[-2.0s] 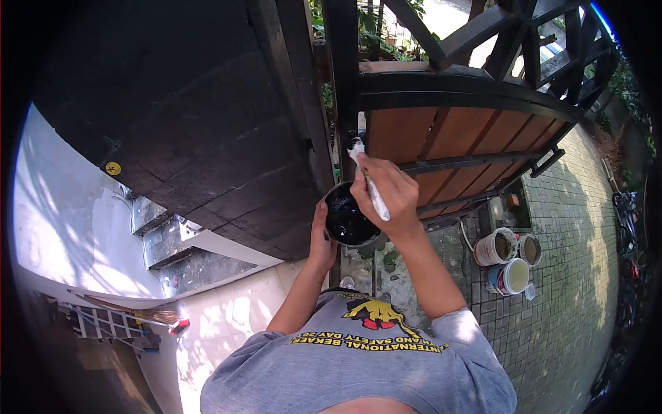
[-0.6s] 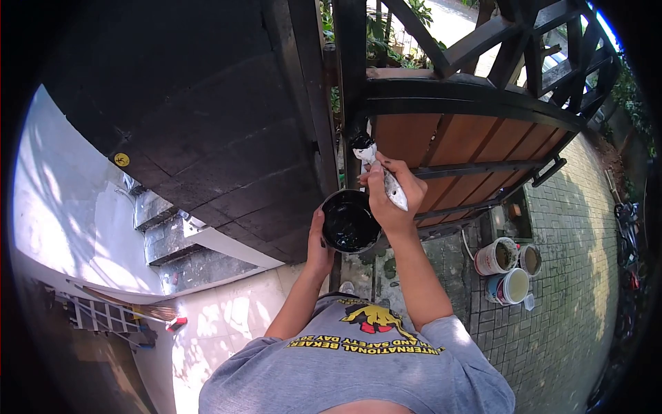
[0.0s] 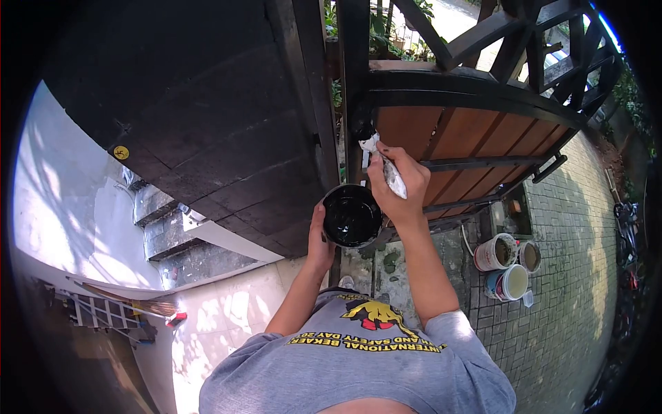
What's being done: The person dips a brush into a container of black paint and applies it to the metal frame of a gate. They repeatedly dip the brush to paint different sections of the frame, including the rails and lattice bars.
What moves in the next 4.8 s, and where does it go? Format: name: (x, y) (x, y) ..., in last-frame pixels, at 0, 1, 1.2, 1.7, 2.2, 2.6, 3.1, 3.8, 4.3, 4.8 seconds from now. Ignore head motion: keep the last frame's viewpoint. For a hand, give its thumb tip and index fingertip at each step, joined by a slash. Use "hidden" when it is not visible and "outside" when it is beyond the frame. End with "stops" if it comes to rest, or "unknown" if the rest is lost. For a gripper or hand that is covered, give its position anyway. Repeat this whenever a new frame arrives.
white-handled paintbrush: (380, 157) (370, 185) (371, 185) (372, 184) (374, 171) (374, 175) (373, 178) (363, 179) (371, 178) (375, 192)
round container of black paint: (352, 215) (324, 214) (315, 218) (321, 222) stops
left hand: (319, 206)/(333, 199) (292, 209)/(305, 201) (284, 214)/(299, 205) (287, 218)/(303, 208) stops
right hand: (377, 158)/(383, 151) (367, 188)/(368, 176) (367, 188)/(370, 175) (368, 186)/(371, 177) (365, 173)/(370, 163) (367, 175)/(371, 168) (364, 182)/(369, 175) (359, 188)/(363, 180) (363, 180)/(368, 174) (369, 193)/(372, 183)

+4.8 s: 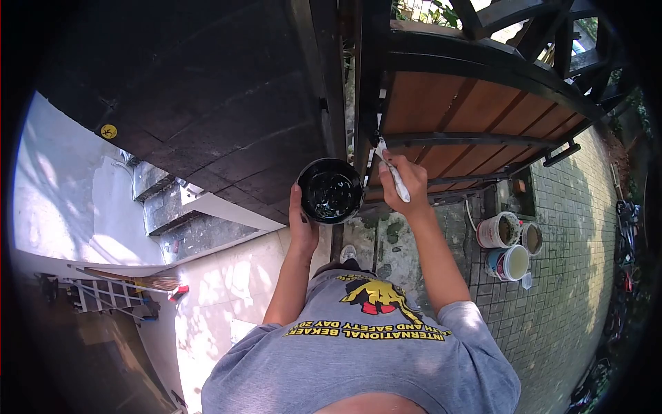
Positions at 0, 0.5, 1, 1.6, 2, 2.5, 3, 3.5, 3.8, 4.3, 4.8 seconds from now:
white-handled paintbrush: (389, 164) (381, 174) (384, 167) (378, 174) (374, 179) (372, 185) (370, 189) (377, 183) (372, 184) (381, 180) (378, 181)
left hand: (295, 186)/(309, 176) (289, 190)/(306, 179) (291, 190)/(308, 179) (290, 191)/(306, 180) (287, 192)/(304, 182) (285, 195)/(302, 184) (285, 190)/(303, 179) (287, 187)/(304, 176) (290, 185)/(306, 175) stops
right hand: (383, 164)/(386, 154) (376, 175)/(377, 168) (377, 169)/(381, 162) (373, 177)/(376, 170) (369, 180)/(372, 172) (369, 187)/(372, 180) (367, 191)/(369, 186) (371, 184)/(376, 181) (369, 184)/(374, 182) (378, 178)/(380, 179) (374, 180)/(378, 180)

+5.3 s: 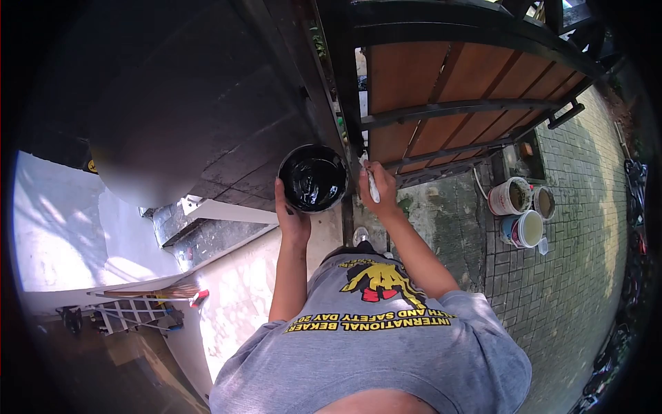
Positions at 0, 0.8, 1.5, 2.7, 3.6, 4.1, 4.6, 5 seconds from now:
white-handled paintbrush: (367, 172) (384, 165) (395, 160) (391, 170) (380, 157) (379, 159) (410, 135) (412, 109)
round container of black paint: (312, 178) (322, 172) (325, 171) (314, 223) (321, 235) (319, 229) (314, 226) (333, 232)
left hand: (277, 181)/(294, 168) (287, 172)/(306, 160) (289, 171)/(307, 159) (280, 232)/(295, 214) (286, 244)/(300, 223) (284, 239)/(300, 218) (279, 235)/(294, 215) (299, 241)/(313, 221)
right hand: (364, 171)/(368, 170) (381, 166)/(386, 149) (388, 168)/(386, 160) (391, 177)/(391, 161) (376, 165)/(375, 148) (376, 166)/(374, 145) (415, 136)/(404, 127) (426, 108)/(405, 98)

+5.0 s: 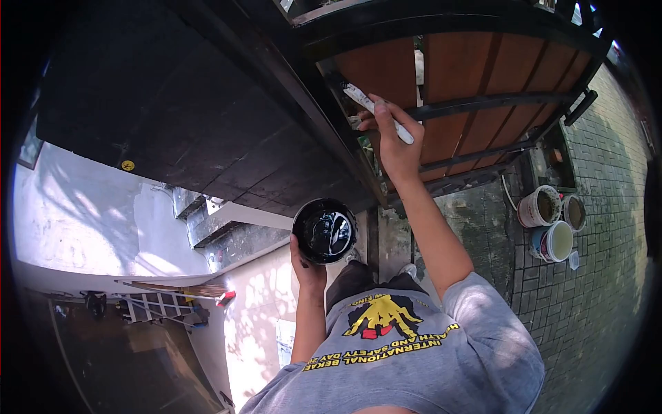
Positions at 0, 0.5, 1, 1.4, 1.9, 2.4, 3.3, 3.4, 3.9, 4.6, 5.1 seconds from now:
white-handled paintbrush: (371, 108) (366, 107) (373, 111) (373, 124) (359, 121) (355, 117) (368, 116) (360, 122) (362, 109) (360, 94) (360, 90)
round container of black paint: (324, 231) (327, 229) (324, 229) (323, 232) (323, 234) (319, 237) (317, 236) (316, 237) (320, 234) (333, 228) (337, 227)
right hand: (380, 104)/(367, 99) (368, 102)/(358, 99) (381, 109)/(370, 104) (372, 129)/(372, 112) (358, 132)/(359, 107) (354, 131)/(355, 108) (377, 113)/(366, 111) (367, 117)/(358, 115) (369, 99)/(355, 106) (365, 86)/(352, 93) (360, 80)/(349, 89)

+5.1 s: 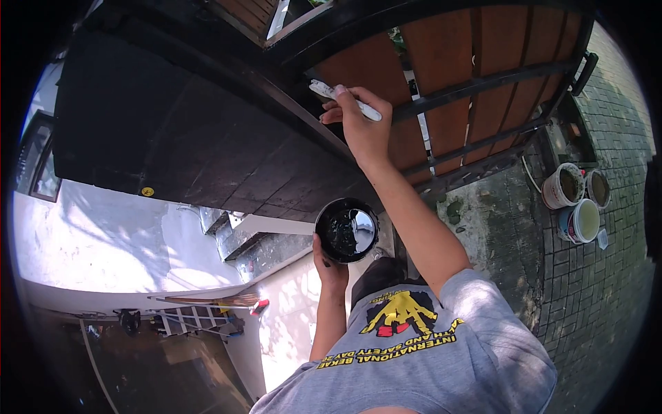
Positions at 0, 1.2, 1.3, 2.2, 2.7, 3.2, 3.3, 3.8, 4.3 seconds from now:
white-handled paintbrush: (339, 96) (344, 93) (346, 94) (352, 110) (356, 111) (357, 115) (357, 116) (362, 116) (374, 129)
round container of black paint: (346, 230) (344, 231) (345, 231) (344, 231) (344, 229) (342, 228) (342, 228) (345, 221) (348, 214)
right hand: (337, 87)/(329, 97) (344, 87)/(336, 91) (345, 87)/(337, 90) (350, 102)/(341, 106) (357, 106)/(350, 109) (359, 111)/(352, 112) (361, 111)/(353, 112) (365, 112)/(357, 113) (374, 124)/(369, 127)

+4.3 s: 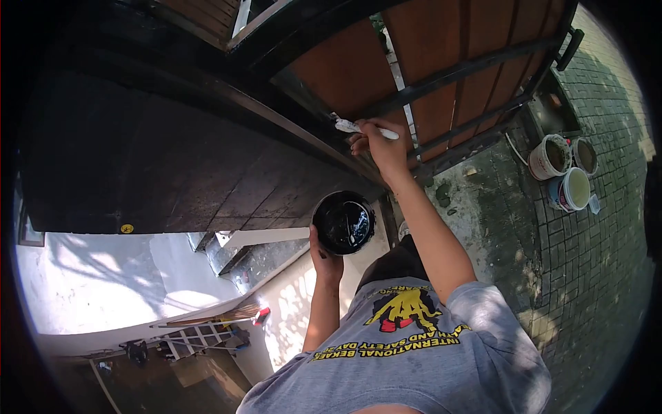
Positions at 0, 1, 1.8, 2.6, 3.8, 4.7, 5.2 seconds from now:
white-handled paintbrush: (361, 128) (365, 136) (368, 132) (362, 136) (358, 133) (317, 116) (312, 113)
round container of black paint: (342, 221) (337, 202) (339, 197) (358, 194) (365, 195) (344, 201) (344, 202)
left hand: (311, 227)/(326, 211) (305, 201)/(322, 189) (308, 195)/(326, 183) (336, 180)/(351, 170) (340, 182)/(355, 173) (319, 193)/(336, 180) (318, 195)/(334, 182)
right hand: (360, 122)/(355, 127) (367, 130)/(360, 133) (370, 125)/(362, 129) (359, 127)/(355, 140) (355, 124)/(354, 141) (318, 110)/(307, 107) (313, 106)/(302, 99)

